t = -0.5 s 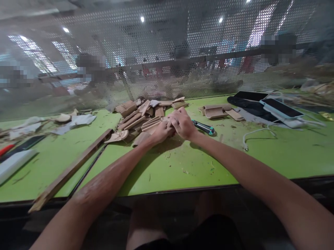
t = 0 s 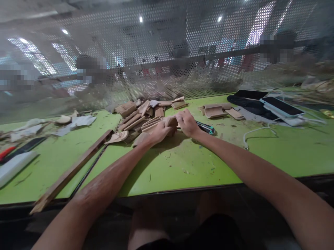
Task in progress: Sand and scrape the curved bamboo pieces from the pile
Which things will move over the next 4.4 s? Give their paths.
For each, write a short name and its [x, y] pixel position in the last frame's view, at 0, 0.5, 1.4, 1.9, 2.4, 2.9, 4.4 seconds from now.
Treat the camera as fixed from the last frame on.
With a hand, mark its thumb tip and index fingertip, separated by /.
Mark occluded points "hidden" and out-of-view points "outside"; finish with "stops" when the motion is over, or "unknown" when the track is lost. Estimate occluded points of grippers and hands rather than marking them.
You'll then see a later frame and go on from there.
left hand: [172, 127]/[174, 128] [171, 127]/[174, 127] [178, 122]/[179, 124] [178, 121]/[179, 123] [177, 124]/[178, 124] [177, 123]/[177, 124] [180, 126]/[176, 127]
right hand: [175, 115]/[174, 121] [176, 113]/[176, 123] [171, 115]/[164, 111] [171, 116]/[165, 115] [170, 114]/[164, 115] [170, 114]/[165, 114] [169, 114]/[166, 117]

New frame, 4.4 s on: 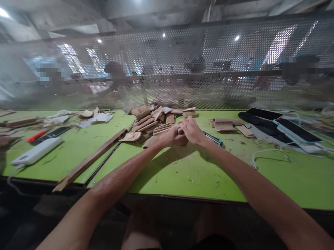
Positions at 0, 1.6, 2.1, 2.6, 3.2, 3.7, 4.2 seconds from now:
left hand: [190, 136]/[185, 136] [188, 136]/[189, 136] [188, 136]/[190, 135] [186, 136]/[188, 136] [182, 131]/[188, 126] [189, 136]/[183, 122] [186, 131]/[178, 127]
right hand: [181, 123]/[177, 125] [187, 120]/[182, 125] [188, 120]/[184, 125] [189, 122]/[186, 126] [188, 123]/[185, 117] [186, 120]/[182, 117] [185, 124]/[181, 121]

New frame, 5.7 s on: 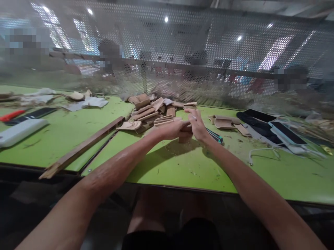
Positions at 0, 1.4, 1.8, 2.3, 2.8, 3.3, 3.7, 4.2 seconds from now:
right hand: [188, 113]/[183, 111] [191, 117]/[191, 118] [191, 115]/[192, 119] [190, 114]/[192, 119] [192, 116]/[195, 121] [192, 115]/[194, 122] stops

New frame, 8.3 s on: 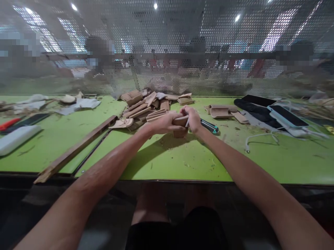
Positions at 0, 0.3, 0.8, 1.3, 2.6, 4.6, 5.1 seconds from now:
small piece of sandpaper: [187, 123] [187, 124] [186, 125] hidden [187, 110] [183, 110] [191, 110]
left hand: [183, 129]/[184, 125] [185, 127]/[187, 120] [183, 128]/[188, 119] [185, 129]/[187, 126] [183, 134]/[187, 132] unknown
right hand: [184, 106]/[182, 114] [185, 109]/[182, 116] [181, 107]/[180, 115] [179, 107]/[177, 113] [184, 107]/[182, 112] [178, 107]/[180, 111] [187, 107]/[192, 111]

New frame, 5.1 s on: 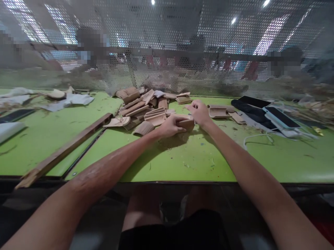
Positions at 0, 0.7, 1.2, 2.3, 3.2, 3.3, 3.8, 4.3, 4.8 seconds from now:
small piece of sandpaper: [191, 110] [185, 115] hidden hidden [189, 123] [190, 119] [189, 125] [192, 121] [195, 117]
right hand: [186, 106]/[192, 110] [184, 110]/[182, 116] [184, 110]/[180, 114] [185, 110]/[182, 114] [185, 108]/[183, 114] [185, 107]/[183, 114] [184, 112]/[184, 117] [183, 111]/[185, 117] [191, 103]/[189, 108]

